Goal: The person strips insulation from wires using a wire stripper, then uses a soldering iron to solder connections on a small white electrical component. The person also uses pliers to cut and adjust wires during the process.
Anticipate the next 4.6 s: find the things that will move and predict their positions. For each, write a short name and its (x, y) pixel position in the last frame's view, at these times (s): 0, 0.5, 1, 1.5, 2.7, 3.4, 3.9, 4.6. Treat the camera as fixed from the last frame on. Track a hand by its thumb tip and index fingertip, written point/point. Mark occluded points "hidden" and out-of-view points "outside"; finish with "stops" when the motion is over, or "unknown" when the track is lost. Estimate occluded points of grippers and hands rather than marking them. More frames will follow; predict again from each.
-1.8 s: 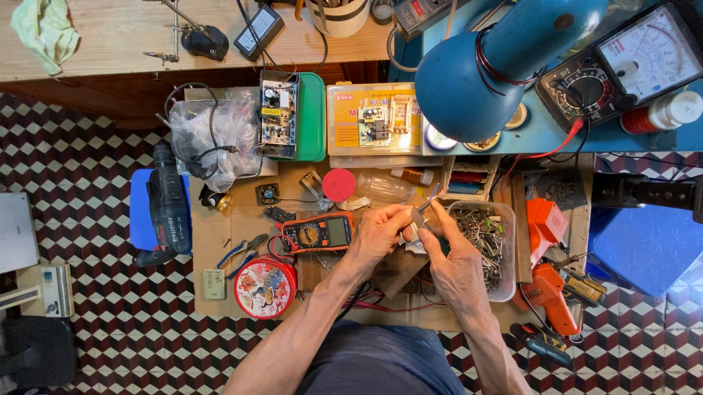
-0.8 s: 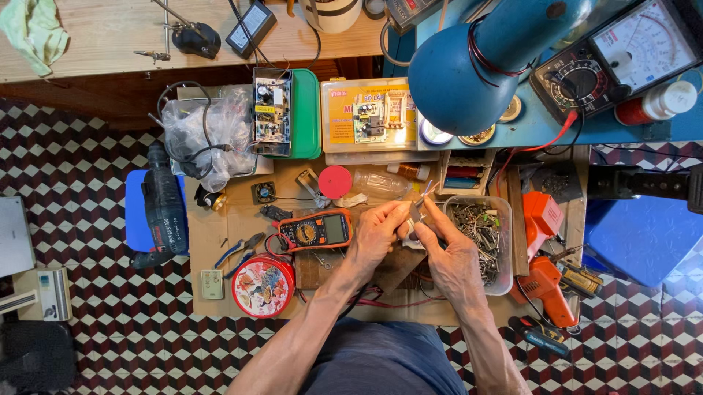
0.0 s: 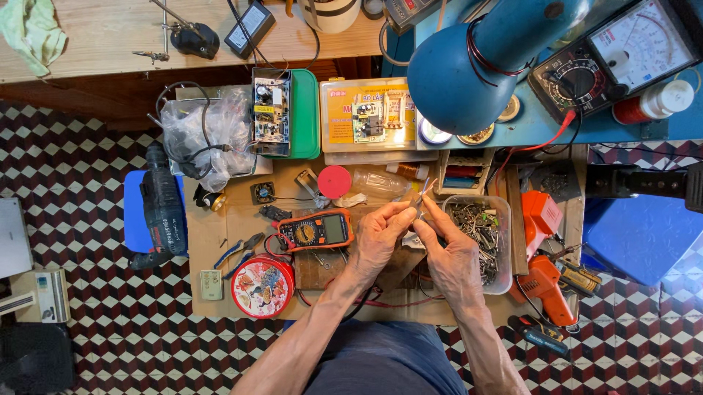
green-handled utility knife: (421, 215) (421, 216) (421, 216) (428, 216) (461, 270) (427, 227) stops
right hand: (418, 225)/(425, 196) (418, 226)/(425, 198) (418, 225)/(427, 198) (432, 217)/(434, 196) (467, 232)/(453, 213) (430, 241)/(441, 202) stops

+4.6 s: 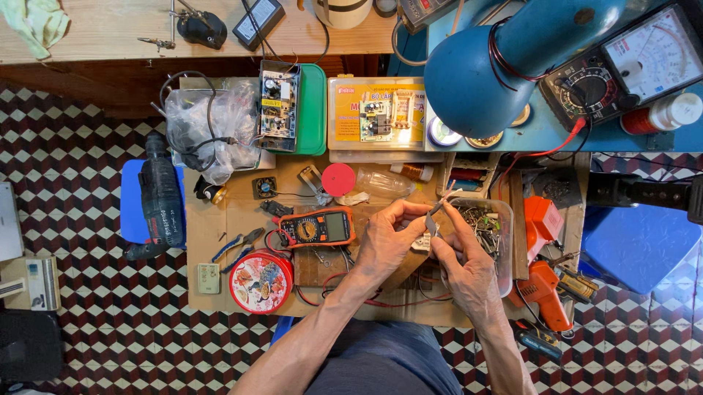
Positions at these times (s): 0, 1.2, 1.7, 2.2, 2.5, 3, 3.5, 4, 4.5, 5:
green-handled utility knife: (434, 230) (434, 229) (436, 226) (437, 222) (437, 220) (433, 216) (429, 213) (462, 238) (445, 222) (444, 228)
black cable with stripped wire ends: (434, 210) (433, 209) (434, 209) (434, 209) (433, 209) (428, 210) (424, 210) (420, 204) stops
left hand: (426, 220)/(430, 212) (421, 217)/(428, 212) (426, 220)/(432, 212) (426, 221)/(434, 213) (427, 222)/(434, 214) (421, 218)/(427, 211) (417, 217)/(425, 209) (410, 214)/(419, 205) stops
right hand: (436, 244)/(448, 205) (435, 242)/(451, 204) (438, 239)/(448, 203) (438, 233)/(447, 203) (440, 230)/(447, 203) (434, 225)/(441, 200) (429, 223)/(435, 198) (460, 219)/(462, 195) (446, 226)/(448, 200) (445, 230)/(446, 204)

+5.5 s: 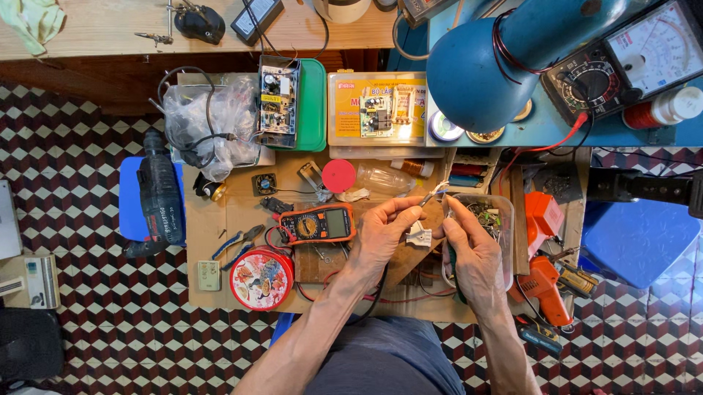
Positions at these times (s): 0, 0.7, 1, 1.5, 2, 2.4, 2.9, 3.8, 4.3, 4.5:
green-handled utility knife: (451, 252) (431, 220) (432, 216) (458, 231) (448, 265) (460, 270) (466, 264) (468, 257) (465, 248) (463, 245)
black cable with stripped wire ends: (425, 200) (428, 203) (428, 203) (430, 204) (417, 192) (430, 201) (439, 212) stops
left hand: (416, 211)/(422, 203) (420, 212)/(425, 202) (422, 214)/(428, 203) (420, 217)/(426, 204) (414, 203)/(414, 188) (418, 218)/(419, 201) (430, 227)/(432, 210) (423, 214)/(430, 214) stops
right hand: (450, 224)/(449, 199) (433, 231)/(440, 197) (434, 228)/(441, 198) (459, 205)/(459, 188) (441, 231)/(440, 205) (458, 227)/(445, 206) (456, 206)/(457, 216) (458, 206)/(449, 201) (451, 201)/(456, 210) (453, 198)/(453, 205)

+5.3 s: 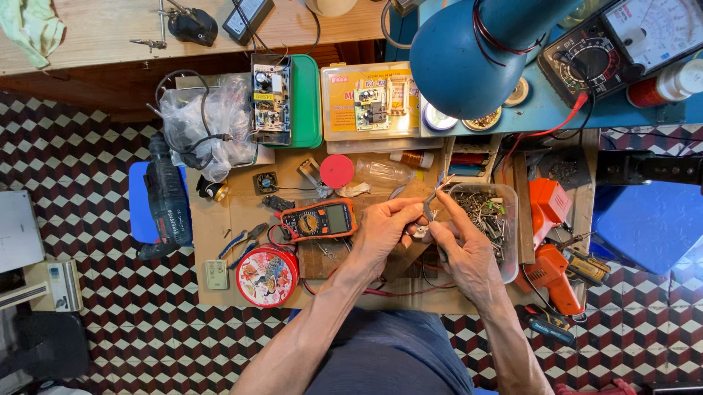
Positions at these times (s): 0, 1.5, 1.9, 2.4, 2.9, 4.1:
green-handled utility knife: (431, 218) (428, 209) (429, 207) (430, 207) (449, 219) (427, 208)
right hand: (435, 227)/(441, 192) (431, 221)/(437, 194) (432, 218)/(438, 194) (435, 217)/(437, 192) (449, 217)/(447, 189) (427, 218)/(431, 190)

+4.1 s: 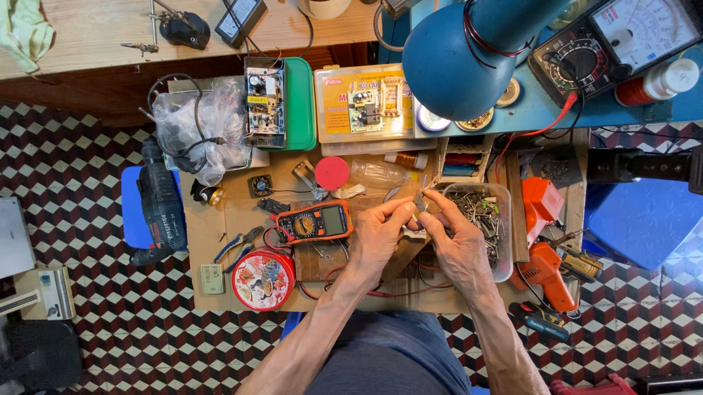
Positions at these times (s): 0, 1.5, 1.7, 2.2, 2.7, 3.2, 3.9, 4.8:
green-handled utility knife: (423, 208) (479, 219) (449, 234) stops
black cable with stripped wire ends: (417, 201) (413, 191) (400, 190) (386, 200) (403, 232) (410, 231) (393, 219) (397, 246)
small white square electrical component: hidden (405, 219) (405, 219) (405, 219) (405, 219) (405, 219) (405, 224) (410, 241)
small white piece with printed label: (414, 232) (414, 232) (414, 232) (414, 232) (412, 240) (409, 247) (406, 256) (357, 255)
left hand: (410, 206)/(419, 200) (401, 200)/(406, 202) (391, 198)/(393, 200) (375, 209)/(378, 208) (390, 235)/(397, 231) (398, 234)/(404, 232) (383, 226)/(387, 225) (390, 247)/(390, 241)
right hand: (424, 218)/(427, 190) (477, 218)/(492, 201) (457, 224)/(458, 214) (420, 245)/(427, 216) (423, 246)/(423, 227) (423, 246)/(419, 226) (425, 249)/(425, 232) (419, 245)/(420, 236)

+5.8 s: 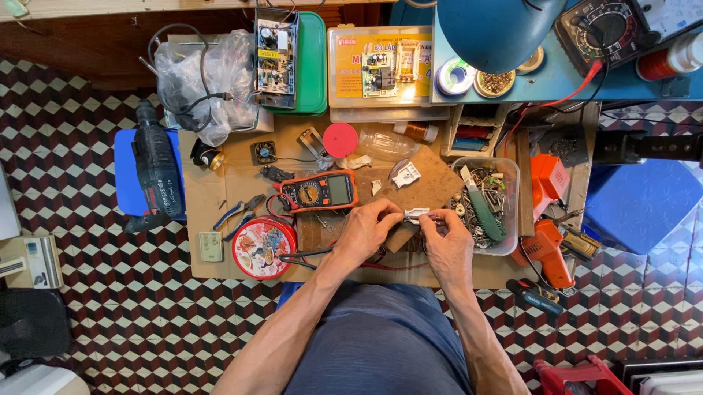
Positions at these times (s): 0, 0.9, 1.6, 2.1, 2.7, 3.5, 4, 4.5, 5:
black cable with stripped wire ends: (405, 218) (399, 223) (379, 221) (326, 205) (309, 273) (269, 284) (266, 284) (267, 279) (275, 279)
brown wooden board: (418, 193) (418, 193) (418, 193) (366, 175) (328, 224) (268, 235) (248, 249) (250, 246) (278, 250)
blue tin can of scraps: hidden (426, 159) (426, 159) (426, 159) (426, 159) (426, 159) (428, 160) (409, 180) (403, 209)
small white square electrical component: (416, 214) (410, 221) (369, 229) stops
small white piece with printed label: (405, 174) (405, 174) (405, 174) (405, 174) (405, 174) (382, 225) hidden hidden hidden
left hand: (399, 215)/(397, 212) (394, 221)/(392, 218) (372, 217)/(371, 217) (325, 194)/(330, 199) (337, 201)/(342, 196) (271, 221)/(282, 215) (266, 226)/(281, 214) (273, 220)/(286, 210) (293, 221)/(303, 211)
right hand: (424, 217)/(427, 218) (422, 225)/(417, 228) (463, 193)/(453, 197) (405, 203)/(413, 191) (379, 249)/(374, 234) (405, 206)/(402, 203) (458, 138)/(477, 144) (437, 188)/(440, 180) (428, 212)/(431, 203)

